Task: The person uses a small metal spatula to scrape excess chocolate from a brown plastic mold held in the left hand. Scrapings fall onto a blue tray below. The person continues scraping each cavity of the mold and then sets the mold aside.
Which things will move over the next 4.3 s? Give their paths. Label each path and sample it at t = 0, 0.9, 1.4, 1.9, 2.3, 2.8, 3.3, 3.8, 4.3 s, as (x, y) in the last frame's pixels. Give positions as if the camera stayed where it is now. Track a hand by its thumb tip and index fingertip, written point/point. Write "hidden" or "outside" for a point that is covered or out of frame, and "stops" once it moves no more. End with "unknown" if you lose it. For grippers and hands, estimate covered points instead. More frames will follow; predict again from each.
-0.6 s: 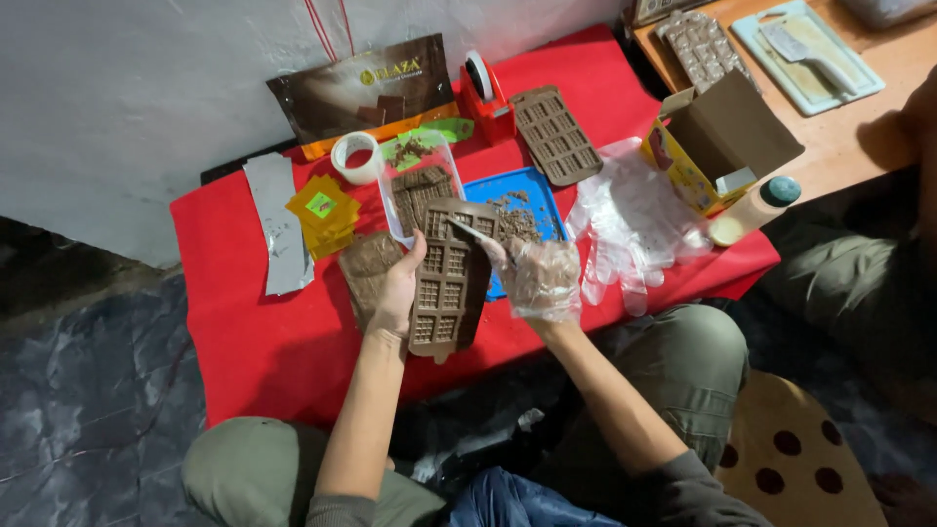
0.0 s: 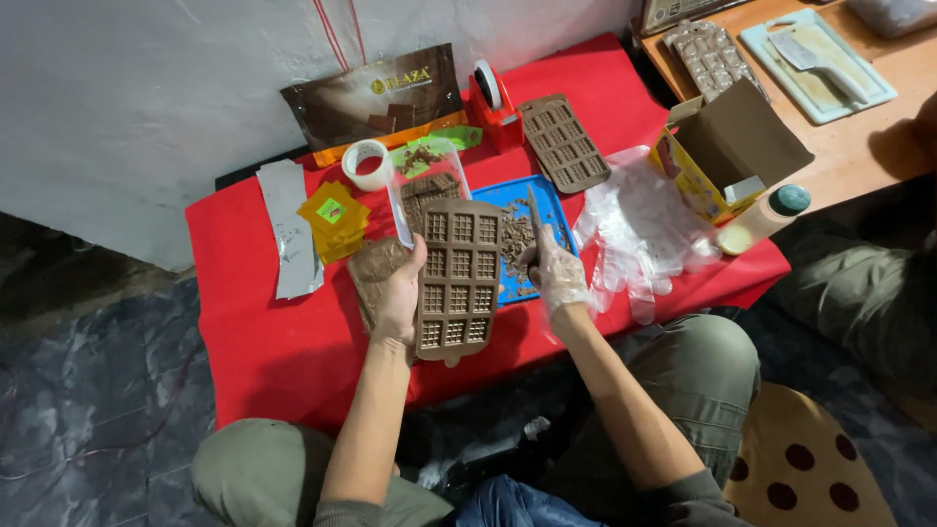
brown chocolate mold: (457, 280) (447, 277) (444, 261) (441, 255) (447, 255) (501, 245) (606, 221) (561, 255) (568, 152)
black-handled metal scissors: (537, 237) (524, 247) (526, 249) (517, 259) (518, 264) (530, 273) stops
left hand: (430, 233)/(433, 221) (402, 225)/(419, 218) (430, 247)/(403, 236) (433, 231)/(421, 238) (431, 219)/(421, 234) (443, 239)/(431, 225) (457, 247)/(458, 244) (564, 233)/(563, 222) (522, 180)/(507, 158)
right hand: (539, 228)/(520, 260) (528, 233)/(509, 270) (518, 244)/(519, 267) (528, 278)/(538, 274) (480, 285)/(490, 271) (538, 231)/(555, 218) (593, 196)/(611, 178) (580, 167)/(580, 144) (579, 158)/(595, 132)

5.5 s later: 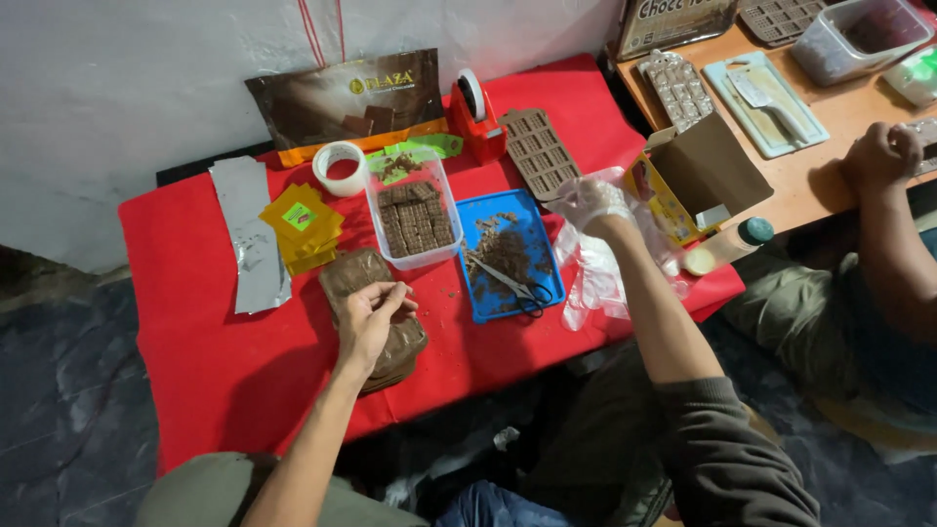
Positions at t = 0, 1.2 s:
left hand: (404, 283)/(411, 289) (422, 302)/(397, 275)
right hand: (553, 208)/(555, 195) (525, 263)/(534, 242)

